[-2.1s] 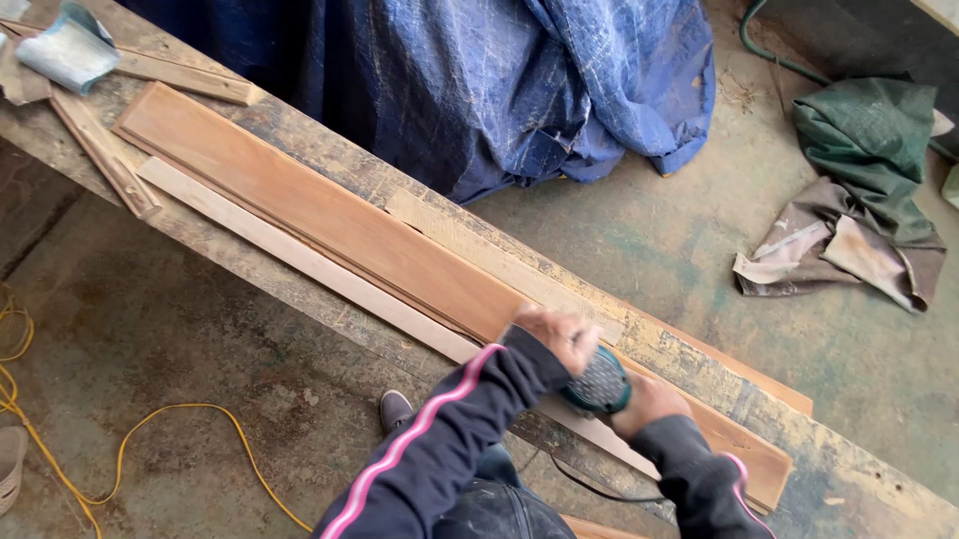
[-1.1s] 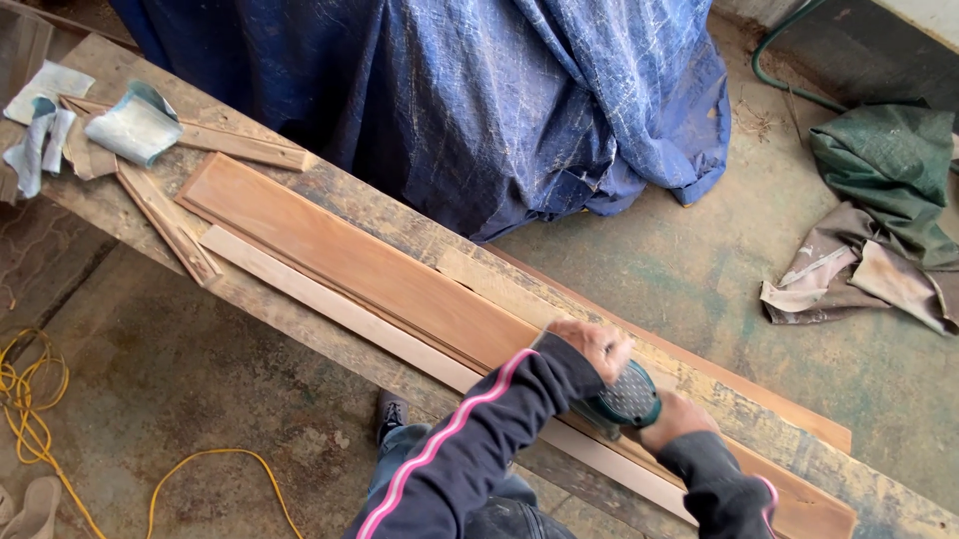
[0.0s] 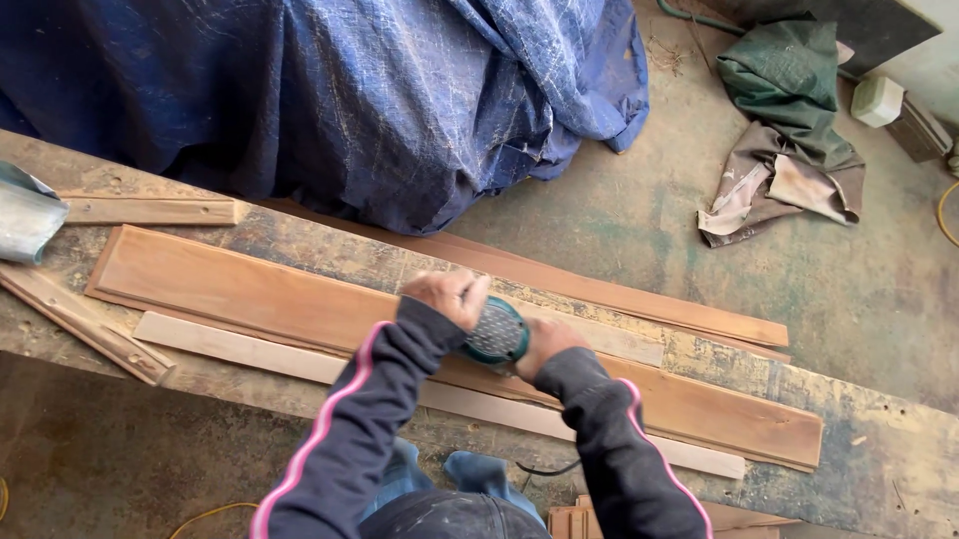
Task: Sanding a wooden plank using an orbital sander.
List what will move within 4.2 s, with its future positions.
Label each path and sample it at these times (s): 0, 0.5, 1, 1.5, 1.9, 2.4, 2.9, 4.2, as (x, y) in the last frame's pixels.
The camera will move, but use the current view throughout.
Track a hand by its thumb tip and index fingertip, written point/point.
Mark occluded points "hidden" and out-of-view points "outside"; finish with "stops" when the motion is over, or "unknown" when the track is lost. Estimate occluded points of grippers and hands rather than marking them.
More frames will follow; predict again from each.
teal orbital sander: (491, 332) (666, 386) (676, 386) (557, 344) (438, 317) (249, 277) (113, 240) (517, 347)
left hand: (485, 278)/(470, 294) (680, 340)/(662, 348) (686, 345)/(662, 351) (545, 300)/(526, 316) (406, 263)/(399, 280) (200, 217)/(206, 236) (46, 171)/(64, 192) (493, 296)/(481, 312)
right hand: (502, 363)/(516, 339) (666, 418)/(684, 400) (685, 413)/(695, 391) (571, 368)/(582, 342) (464, 342)/(476, 312) (286, 306)/(303, 271) (146, 270)/(173, 236) (535, 373)/(553, 347)

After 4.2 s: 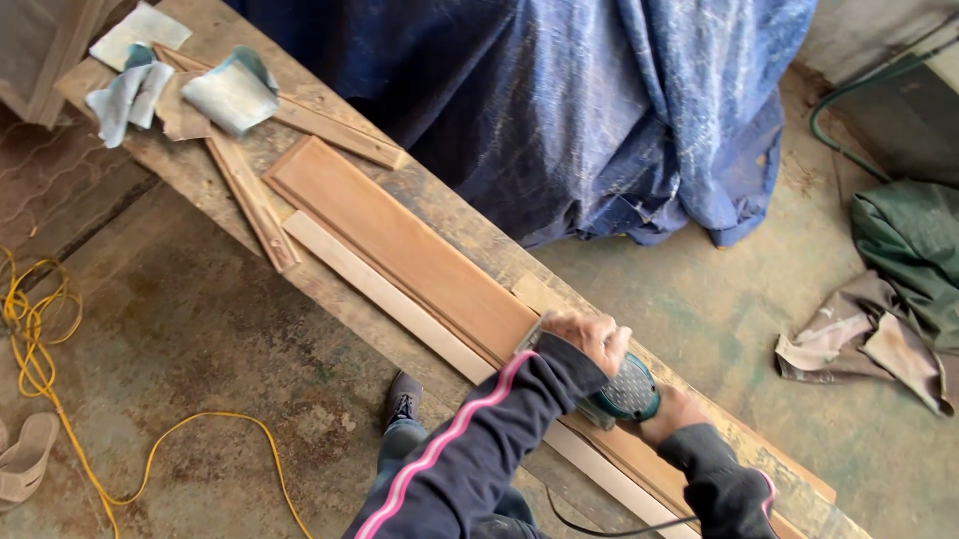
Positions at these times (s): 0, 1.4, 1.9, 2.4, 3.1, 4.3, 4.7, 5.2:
teal orbital sander: (619, 388) (549, 342) (402, 245) (295, 162) (318, 147) (547, 328) (495, 282) (352, 168)
left hand: (627, 330)/(606, 340) (545, 282)/(526, 295) (383, 177)/(376, 198) (275, 85)/(279, 109) (307, 72)/(305, 99) (543, 255)/(528, 274) (484, 207)/(473, 226) (337, 94)/(332, 120)
right hand: (619, 419)/(643, 403) (557, 373)/(573, 352) (420, 281)/(439, 259) (311, 197)/(336, 176) (326, 183)/(353, 164) (555, 366)/(579, 348) (504, 320)/(527, 300) (366, 207)/(391, 191)

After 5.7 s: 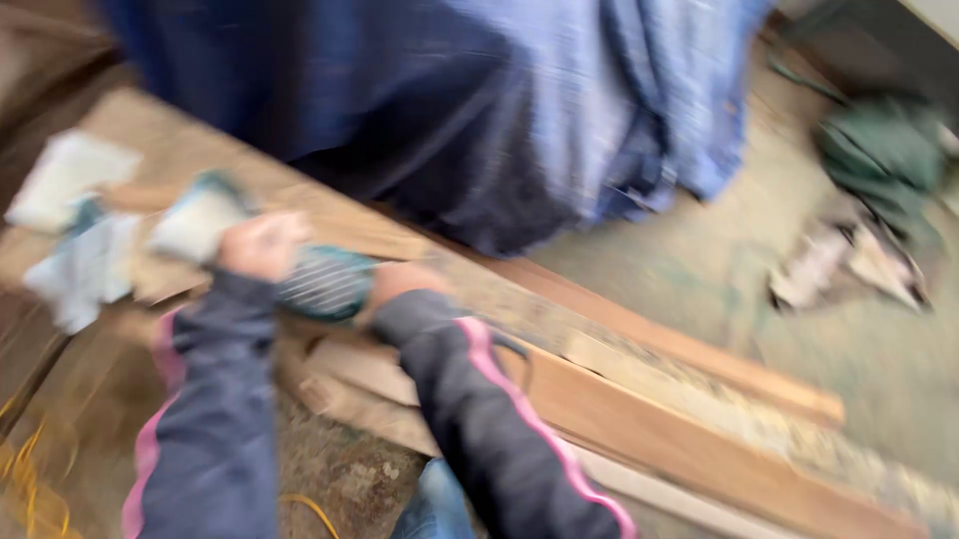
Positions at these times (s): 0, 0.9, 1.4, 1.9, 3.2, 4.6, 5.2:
teal orbital sander: (319, 283) (629, 446) outside (807, 527) outside outside outside
left hand: (290, 227)/(300, 229) (610, 386)/(597, 398) (869, 518)/(842, 518) (836, 502)/(820, 491) outside outside (875, 518)/(849, 515)
right hand: (363, 321)/(378, 298) (678, 491)/(671, 470) outside outside/(820, 537) outside outside outside

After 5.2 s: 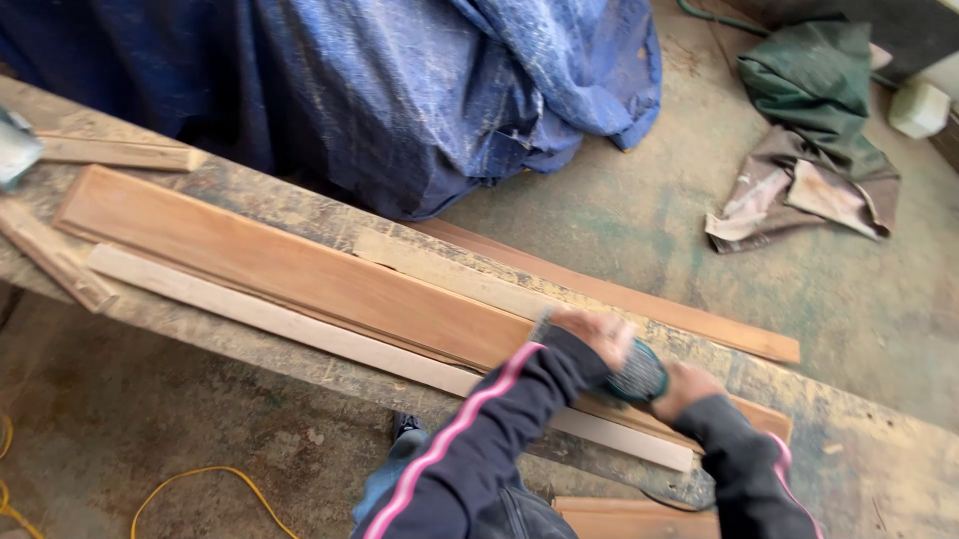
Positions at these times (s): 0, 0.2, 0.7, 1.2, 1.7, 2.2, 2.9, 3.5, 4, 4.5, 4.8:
teal orbital sander: (629, 371) (580, 348) (524, 328) (706, 404) (876, 488) (801, 448) (728, 425) (884, 495) (849, 466) (726, 413) (632, 387)
left hand: (630, 325)/(617, 333) (579, 301)/(564, 310) (523, 279)/(515, 288) (715, 360)/(695, 366) (906, 450)/(872, 455) (819, 406)/(793, 416) (732, 386)/(713, 402) (909, 464)/(880, 465) (866, 432)/(841, 435) (727, 377)/(707, 387) (624, 343)/(608, 353)
right hand: (635, 400)/(651, 385) (592, 377)/(604, 358) (560, 362)/(560, 342) (730, 434)/(722, 412) (864, 515)/(873, 492) (809, 471)/(809, 452) (755, 447)/(741, 419) (885, 520)/(888, 496) (850, 491)/(856, 466) (738, 436)/(741, 411) (649, 412)/(653, 384)

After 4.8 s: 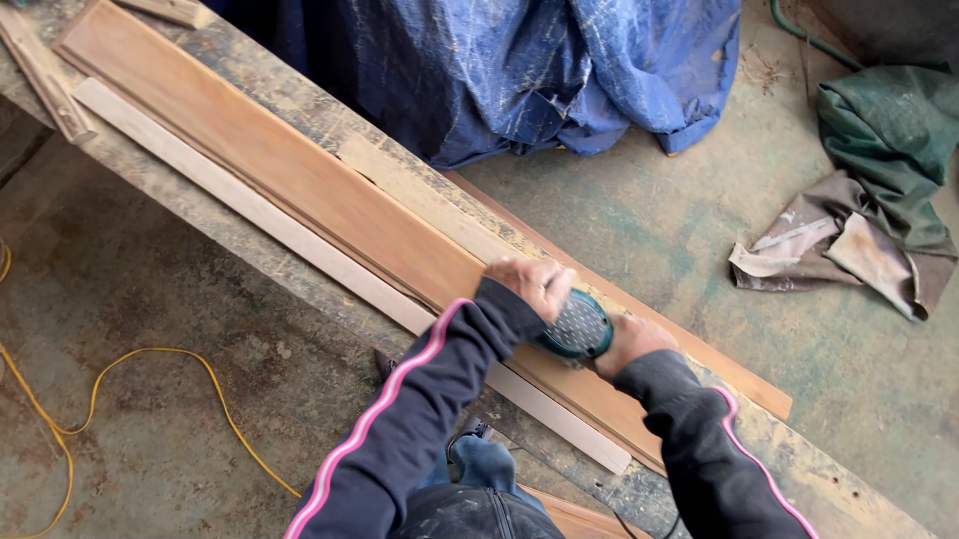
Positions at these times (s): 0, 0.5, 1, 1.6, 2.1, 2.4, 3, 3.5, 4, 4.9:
teal orbital sander: (571, 325) (485, 297) (579, 378) (512, 322) (572, 382) (506, 309) (578, 388) (560, 369) (545, 351) (530, 338)
left hand: (569, 272)/(553, 282) (478, 241)/(477, 245) (583, 333)/(562, 338) (511, 268)/(506, 269) (583, 335)/(567, 335) (508, 253)/(498, 257) (586, 346)/(568, 343) (564, 321)/(554, 321) (553, 302)/(542, 305) (534, 283)/(525, 286)
right hand: (583, 357)/(597, 334) (502, 335)/(520, 309) (589, 409)/(611, 389) (525, 353)/(544, 333) (578, 409)/(603, 393) (510, 342)/(538, 321) (592, 418)/(607, 394) (576, 400)/(589, 378) (552, 384)/(576, 364) (543, 376)/(559, 350)

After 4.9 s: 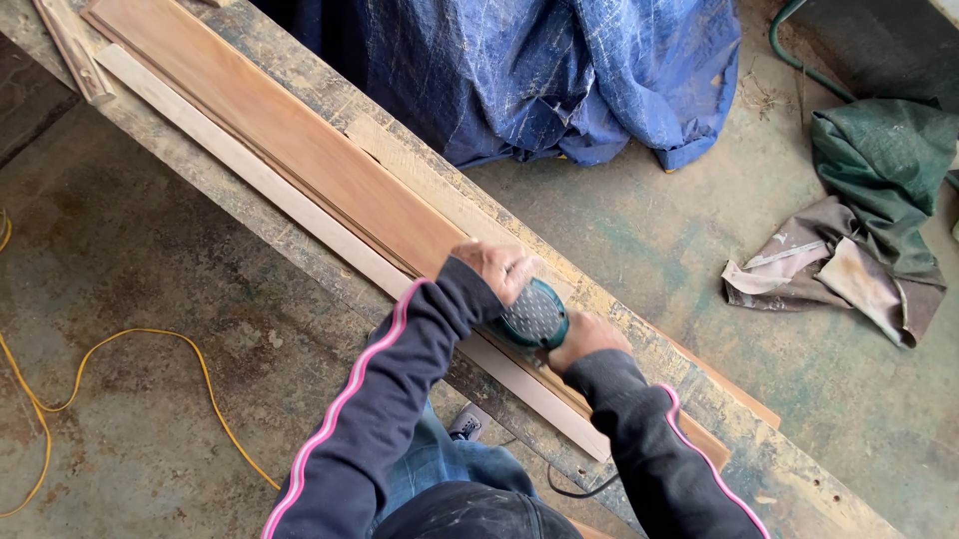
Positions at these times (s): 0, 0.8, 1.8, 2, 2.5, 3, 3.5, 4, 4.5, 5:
teal orbital sander: (527, 314) (726, 478) (444, 223) (407, 216) (504, 296) (711, 422) (787, 458) (718, 403) (804, 502) (710, 423)
left hand: (534, 259)/(525, 264) (747, 435)/(725, 435) (442, 167)/(445, 175) (410, 167)/(403, 175) (505, 247)/(498, 256) (736, 383)/(717, 385) (815, 420)/(786, 423) (739, 356)/(716, 368) (833, 462)/(803, 471) (732, 382)/(708, 388)
right hand: (538, 353)/(555, 330) (737, 517)/(742, 470) (469, 265)/(480, 247) (439, 258)/(447, 241) (522, 347)/(534, 324) (721, 466)/(719, 437) (788, 492)/(786, 465) (734, 441)/(727, 417) (804, 535)/(794, 493) (718, 457)/(720, 430)

